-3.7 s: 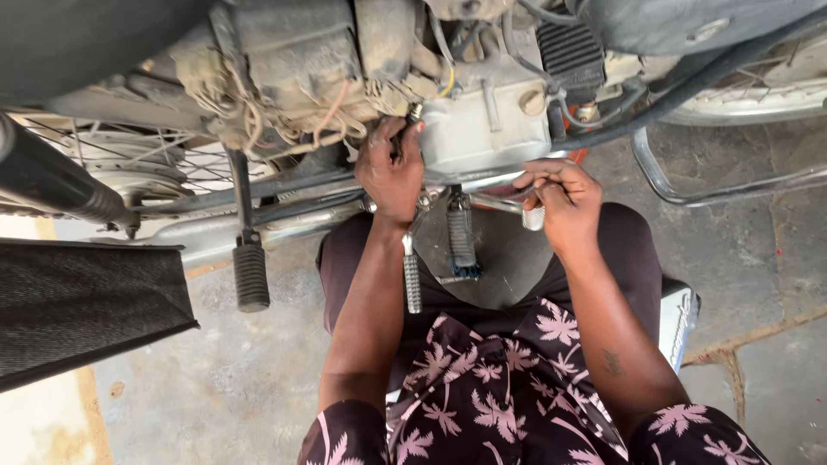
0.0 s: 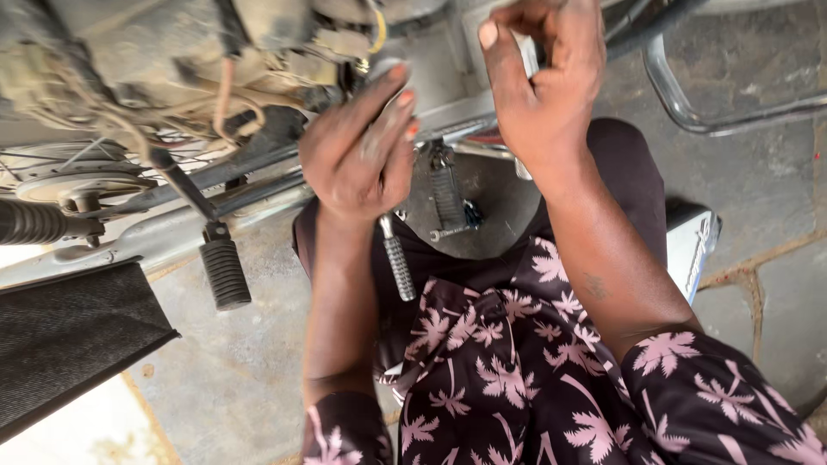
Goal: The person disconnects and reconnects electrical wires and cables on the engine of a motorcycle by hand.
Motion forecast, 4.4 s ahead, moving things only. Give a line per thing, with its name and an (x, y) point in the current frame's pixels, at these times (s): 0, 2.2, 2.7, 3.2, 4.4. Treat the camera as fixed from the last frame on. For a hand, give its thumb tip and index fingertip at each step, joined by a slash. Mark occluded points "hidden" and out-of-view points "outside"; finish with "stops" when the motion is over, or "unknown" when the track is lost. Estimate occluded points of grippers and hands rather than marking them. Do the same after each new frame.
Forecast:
left hand: (409, 108)/(401, 86) outside (374, 164)/(374, 128) (526, 187)/(515, 134) (492, 275)/(511, 251)

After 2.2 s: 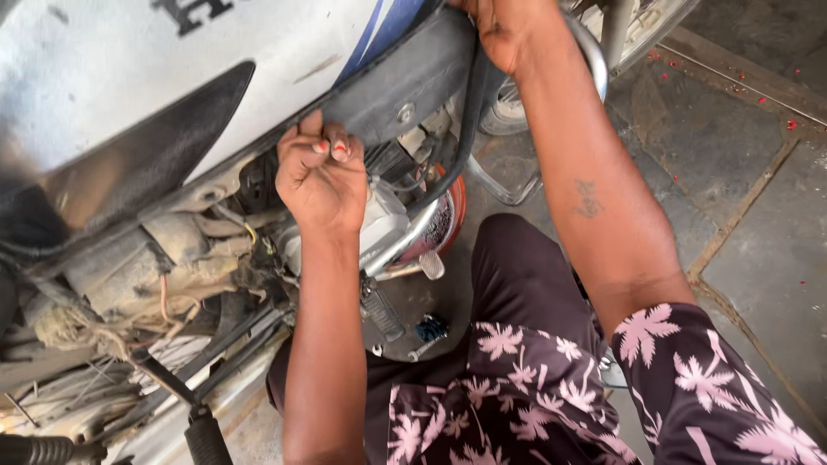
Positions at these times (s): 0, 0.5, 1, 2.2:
left hand: (317, 147)/(309, 147) (245, 306)/(232, 286) (405, 268)/(376, 237) (431, 345)/(432, 318)

